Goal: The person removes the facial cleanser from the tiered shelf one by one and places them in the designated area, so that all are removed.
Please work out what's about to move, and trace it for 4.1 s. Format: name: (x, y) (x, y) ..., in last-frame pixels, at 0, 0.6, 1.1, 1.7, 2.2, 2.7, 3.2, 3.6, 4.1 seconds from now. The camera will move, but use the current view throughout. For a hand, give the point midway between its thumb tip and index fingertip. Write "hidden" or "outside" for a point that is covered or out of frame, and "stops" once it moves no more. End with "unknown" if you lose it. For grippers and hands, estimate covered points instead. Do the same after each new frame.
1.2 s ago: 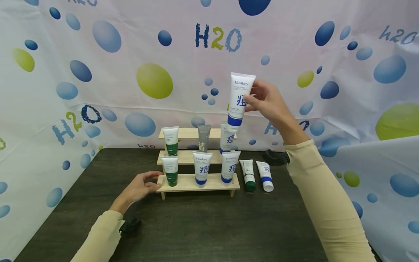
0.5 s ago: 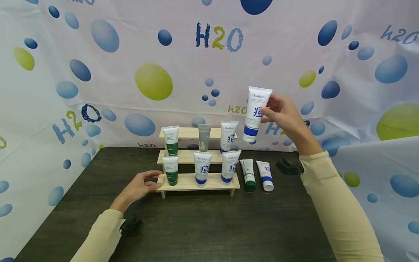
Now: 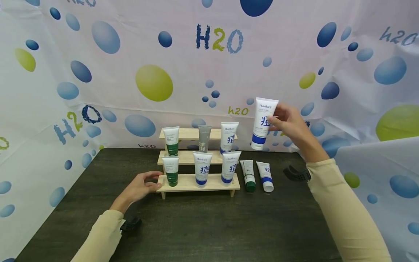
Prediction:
white cleanser tube with blue band: (263, 124) (268, 136) (274, 144) (278, 152) (280, 156) (281, 159) (282, 163) (283, 164) (284, 166)
right hand: (267, 112) (271, 125) (275, 133) (279, 142) (282, 146) (283, 149) (284, 152) (285, 154) (285, 156)

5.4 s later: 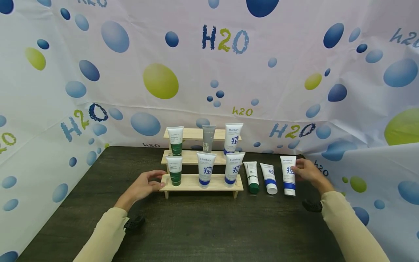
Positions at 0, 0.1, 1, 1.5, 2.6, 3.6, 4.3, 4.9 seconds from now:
right hand: (293, 166) (294, 166) (290, 169) (292, 170) (288, 171) (290, 171) (277, 155) (255, 149)

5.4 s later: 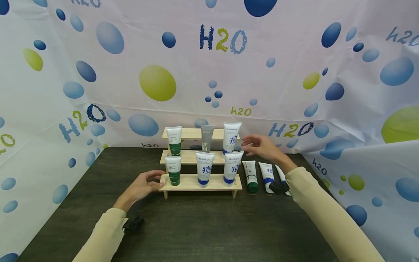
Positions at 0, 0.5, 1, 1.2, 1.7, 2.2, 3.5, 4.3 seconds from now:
white cleanser tube with blue band: (230, 138) (230, 138) (230, 138) (231, 138) (237, 135) (246, 135) (266, 142) (278, 149)
right hand: (242, 144) (236, 141) (231, 143) (230, 144) (237, 141) (246, 138) (266, 145) (278, 152)

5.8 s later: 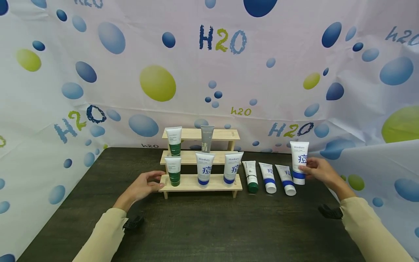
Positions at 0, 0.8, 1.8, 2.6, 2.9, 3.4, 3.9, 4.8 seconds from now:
white cleanser tube with blue band: (299, 162) (306, 170) (308, 179) (304, 183) stops
right hand: (300, 165) (309, 171) (313, 177) (308, 177) stops

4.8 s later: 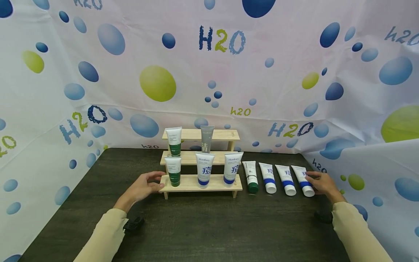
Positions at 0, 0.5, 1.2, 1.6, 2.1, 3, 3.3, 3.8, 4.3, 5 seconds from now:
right hand: (308, 176) (305, 167) (266, 144) (249, 140) (232, 136) (210, 133) (208, 134) (207, 136) (207, 136) (211, 132)

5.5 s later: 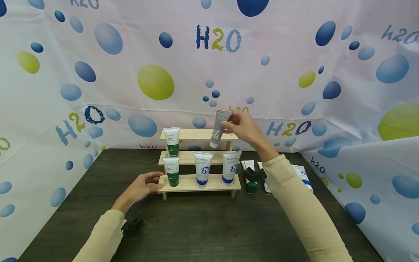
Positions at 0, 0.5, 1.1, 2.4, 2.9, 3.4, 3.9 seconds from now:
gray cleanser tube: (219, 128) (235, 122) (249, 128) (274, 152) (275, 159) (277, 164) (285, 172)
right hand: (221, 121) (238, 114) (252, 117) (275, 143) (277, 150) (278, 154) (284, 162)

